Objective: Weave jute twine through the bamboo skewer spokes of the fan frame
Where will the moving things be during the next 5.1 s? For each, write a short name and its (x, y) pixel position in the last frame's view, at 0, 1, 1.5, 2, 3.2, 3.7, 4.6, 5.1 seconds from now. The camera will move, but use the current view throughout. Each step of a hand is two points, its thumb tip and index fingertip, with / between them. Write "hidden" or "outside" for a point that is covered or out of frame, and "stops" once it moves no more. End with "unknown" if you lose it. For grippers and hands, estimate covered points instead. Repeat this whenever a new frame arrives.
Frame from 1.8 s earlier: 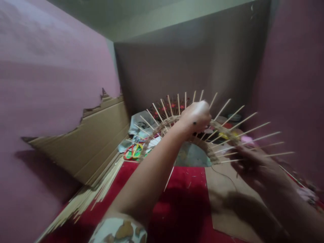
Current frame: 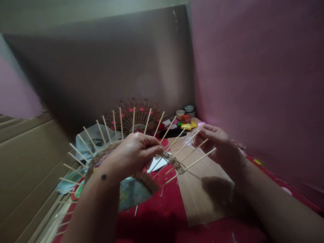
bamboo skewer fan frame: (124, 167) (125, 165) (120, 165) (122, 165) (122, 164) (123, 163) (122, 163) (121, 161)
jute twine strand: (188, 143) (185, 171) (178, 162) (187, 176) (175, 160) (179, 163) (182, 147) (188, 142)
left hand: (164, 149)/(162, 159) (163, 147)/(159, 157) (159, 145)/(157, 154) (161, 145)/(160, 154) (172, 152)/(173, 150) (171, 152)/(167, 161) (169, 150)/(167, 158) (166, 144)/(164, 152)
right hand: (199, 129)/(199, 136) (186, 145)/(188, 144) (178, 167)/(169, 156) (175, 165)/(167, 158) (175, 162)/(170, 165) (182, 167)/(176, 158) (205, 139)/(204, 139) (207, 131)/(213, 135)

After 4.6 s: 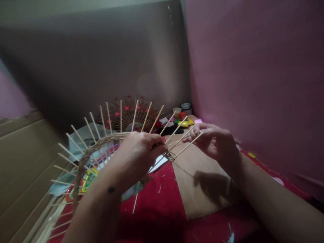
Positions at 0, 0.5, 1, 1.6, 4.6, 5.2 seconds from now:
bamboo skewer fan frame: (116, 161) (116, 159) (109, 161) (113, 161) (124, 134) (122, 131)
jute twine strand: (178, 143) (185, 137) (173, 156) (181, 164) (175, 159) (155, 155)
left hand: (165, 146)/(164, 154) (163, 140)/(160, 149) (157, 139)/(156, 147) (161, 141)/(160, 148) unknown
right hand: (201, 134)/(200, 133) (202, 126)/(209, 129) (174, 163)/(177, 160) (174, 153)/(165, 147) (180, 129)/(175, 133) (181, 127)/(177, 129)

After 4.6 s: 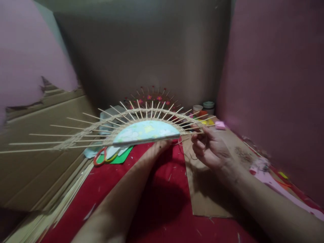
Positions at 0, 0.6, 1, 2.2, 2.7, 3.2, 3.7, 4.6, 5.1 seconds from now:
bamboo skewer fan frame: (147, 119) (146, 116) (146, 120) (143, 143) (140, 144) (142, 145) (140, 147) (139, 148) (137, 146)
jute twine strand: (191, 154) (172, 145) (174, 145) (184, 149) (191, 156) (195, 158) (201, 157) (203, 150) (197, 153)
right hand: (201, 126)/(197, 128) (204, 124)/(199, 125) (200, 127)/(196, 129) (185, 140)/(189, 155) (192, 153)/(190, 161) (193, 152)/(194, 159) (200, 146)/(202, 147) (215, 135)/(218, 137) unknown

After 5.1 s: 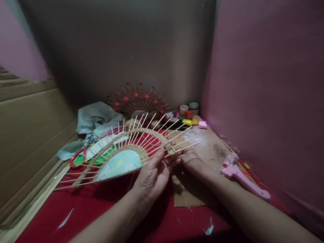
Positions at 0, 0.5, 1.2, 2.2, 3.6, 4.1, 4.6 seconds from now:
bamboo skewer fan frame: (120, 146) (121, 147) (121, 149) (122, 151) (119, 155) stops
jute twine strand: (181, 152) (175, 156) (176, 162) (176, 162) (176, 152) (180, 144) (186, 146)
left hand: (167, 149)/(172, 142) (167, 149)/(171, 143) (170, 151)/(175, 148) (172, 155)/(175, 154) (173, 162)/(179, 162) (173, 165)/(172, 167) (174, 165)/(172, 168)

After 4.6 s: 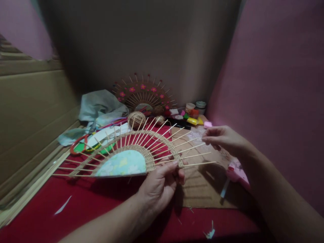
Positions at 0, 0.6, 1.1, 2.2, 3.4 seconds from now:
bamboo skewer fan frame: (126, 146) (124, 146) (125, 147) (127, 147) (145, 137)
jute twine strand: (192, 145) (185, 145) (179, 146) hidden hidden
left hand: (180, 163)/(178, 166) (180, 161)/(184, 164) (180, 162)/(184, 163) (181, 164)/(184, 165) (189, 196)/(199, 194)

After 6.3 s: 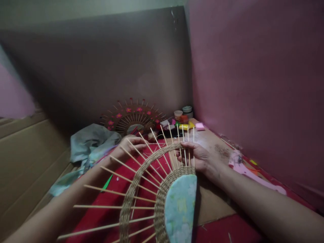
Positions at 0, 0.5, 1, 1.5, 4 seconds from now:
bamboo skewer fan frame: (159, 197) (156, 199) (159, 202) (158, 204) (156, 206)
jute twine strand: hidden (161, 137) (164, 136) (160, 145) hidden
right hand: (181, 145)/(180, 145) (178, 147)/(177, 147) (176, 149)/(170, 147) (176, 150)/(171, 146) (184, 140)/(169, 143)

